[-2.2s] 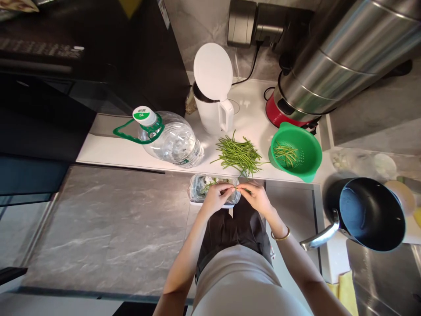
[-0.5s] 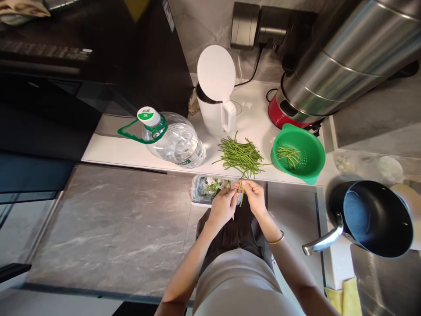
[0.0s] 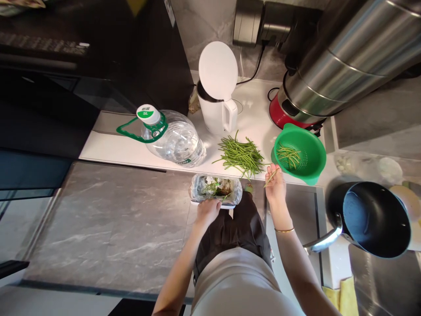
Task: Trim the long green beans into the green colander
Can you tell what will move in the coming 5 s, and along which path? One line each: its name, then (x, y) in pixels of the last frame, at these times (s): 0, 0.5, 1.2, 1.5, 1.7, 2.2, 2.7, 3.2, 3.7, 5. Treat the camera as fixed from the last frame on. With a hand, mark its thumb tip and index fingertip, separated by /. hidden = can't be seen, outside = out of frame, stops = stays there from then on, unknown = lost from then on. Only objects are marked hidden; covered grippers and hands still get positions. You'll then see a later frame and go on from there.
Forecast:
long green bean: (272, 176) (248, 183) (240, 188) (241, 187) (251, 180) (240, 184) (230, 191) (245, 182) hidden hidden
left hand: (221, 203)/(221, 207) (235, 184)/(236, 188) (240, 189)/(239, 190) (239, 188)/(239, 191) (230, 187)/(230, 190) (217, 190)/(218, 190) (230, 191)/(230, 193) (224, 188)/(225, 193) (228, 192)/(226, 186) (233, 178)/(236, 177)
right hand: (279, 169)/(273, 166) (250, 186)/(246, 176) (244, 192)/(241, 190) (245, 189)/(244, 188) (262, 177)/(259, 176) (244, 186)/(242, 184) (236, 195)/(228, 191) (253, 179)/(252, 176) (278, 169)/(277, 164) (253, 156)/(251, 148)

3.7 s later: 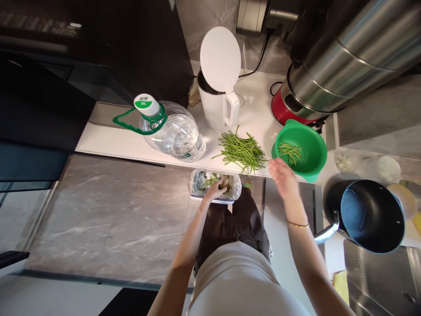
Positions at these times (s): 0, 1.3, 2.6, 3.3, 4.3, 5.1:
long green bean: hidden (248, 161) (241, 191) (266, 168) (234, 187) (237, 185)
left hand: (227, 188)/(225, 182) (233, 174)/(236, 173) (234, 188)/(238, 184) (208, 187)/(211, 184) (231, 187)/(232, 189) (233, 185)/(233, 190)
right hand: (279, 166)/(278, 161) (254, 151)/(252, 144) (241, 178)/(240, 177) (275, 168)/(276, 167) (240, 190)/(235, 188) (244, 179)/(242, 178)

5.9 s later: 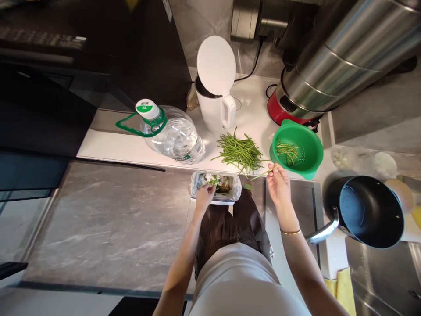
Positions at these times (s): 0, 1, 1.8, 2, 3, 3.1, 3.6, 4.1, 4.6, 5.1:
long green bean: hidden hidden (241, 184) (234, 183) (236, 205) (234, 204) (239, 187) (244, 180) (277, 165) (236, 181)
left hand: (215, 188)/(215, 189) (234, 188)/(237, 189) (230, 175)/(228, 176) (231, 179)/(231, 180) (235, 186)/(238, 185) (235, 186)/(239, 184) (235, 190)/(239, 186) (219, 197)/(224, 194) (197, 190)/(198, 187) (224, 187)/(224, 186)
right hand: (274, 170)/(276, 165) (231, 165)/(228, 163) (238, 181)/(235, 178) (236, 186)/(232, 184) (239, 184)/(236, 187) (241, 181)/(238, 185) (239, 182)/(238, 182) (259, 168)/(261, 166) (282, 167)/(282, 166) (239, 185)/(235, 179)

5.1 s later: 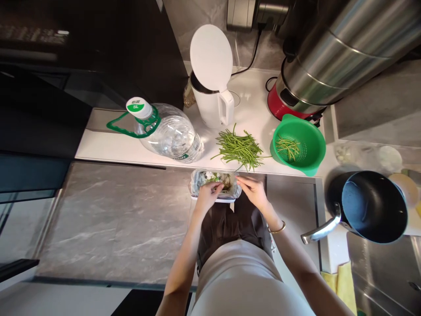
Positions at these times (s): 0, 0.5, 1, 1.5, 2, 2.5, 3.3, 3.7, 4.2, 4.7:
long green bean: (236, 179) (231, 183) (235, 189) (272, 165) (270, 162) (246, 170) (248, 161) (277, 154) hidden hidden
long green bean: hidden hidden hidden hidden hidden hidden hidden hidden (254, 172) (241, 181)
left hand: (223, 186)/(224, 185) (232, 185)/(233, 184) (232, 184)/(232, 186) (204, 185)/(204, 186) (216, 184)/(217, 182) (227, 184)/(229, 182) (246, 163)/(247, 158) (247, 157)/(247, 151) (237, 163)/(240, 162) (231, 168)/(233, 167)
right hand: (239, 183)/(235, 177) (236, 188)/(230, 183) (242, 181)/(242, 177) (285, 165)/(286, 163) (282, 167)/(283, 166) (248, 172)/(248, 165) (254, 166)/(249, 161) (283, 162)/(280, 157) (273, 173)/(269, 170) (253, 190)/(247, 187)

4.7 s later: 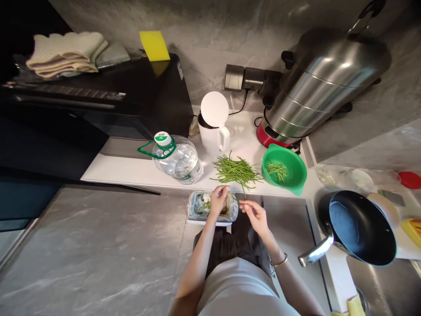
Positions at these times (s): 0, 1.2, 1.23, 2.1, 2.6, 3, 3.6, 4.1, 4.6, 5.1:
long green bean: (237, 198) (232, 200) (232, 200) (243, 219) (239, 221) (244, 227) (241, 219) (232, 204) (243, 192) (250, 186)
left hand: (228, 187)/(230, 186) (231, 200)/(230, 204) (231, 200)/(230, 205) (231, 197)/(230, 203) (231, 193)/(228, 203) (231, 195)/(228, 206) (229, 193)/(229, 198) (230, 200)/(231, 200) (213, 206)/(215, 207) (204, 210)/(205, 210)
right hand: (248, 206)/(243, 204) (236, 202)/(231, 204) (235, 202)/(231, 204) (236, 202)/(232, 201) (235, 203)/(232, 202) (233, 206)/(231, 208) (233, 202)/(230, 203) (234, 196)/(233, 197) (255, 184)/(254, 182) (259, 187)/(258, 183)

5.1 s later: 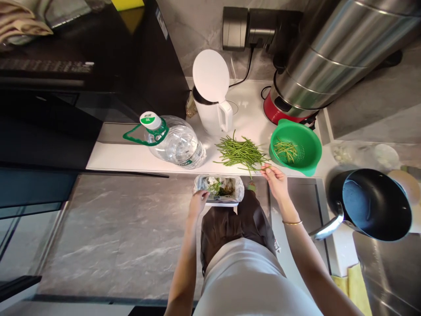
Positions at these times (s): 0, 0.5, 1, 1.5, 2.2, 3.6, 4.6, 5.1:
long green bean: (257, 169) (240, 183) (233, 186) (232, 186) (243, 181) (235, 188) (239, 181) (236, 183)
left hand: (209, 193)/(210, 193) (240, 185)/(239, 183) (231, 185)/(231, 184) (227, 184)/(224, 182) (231, 190)/(235, 188) (236, 190)/(236, 190) (229, 183)/(231, 181) (233, 182)/(234, 183)
right hand: (267, 170)/(265, 166) (242, 186)/(240, 184) (238, 189)/(234, 185) (236, 187)/(235, 188) (246, 174)/(245, 173) (240, 192)/(235, 189) (242, 183)/(239, 179) (240, 187)/(234, 183)

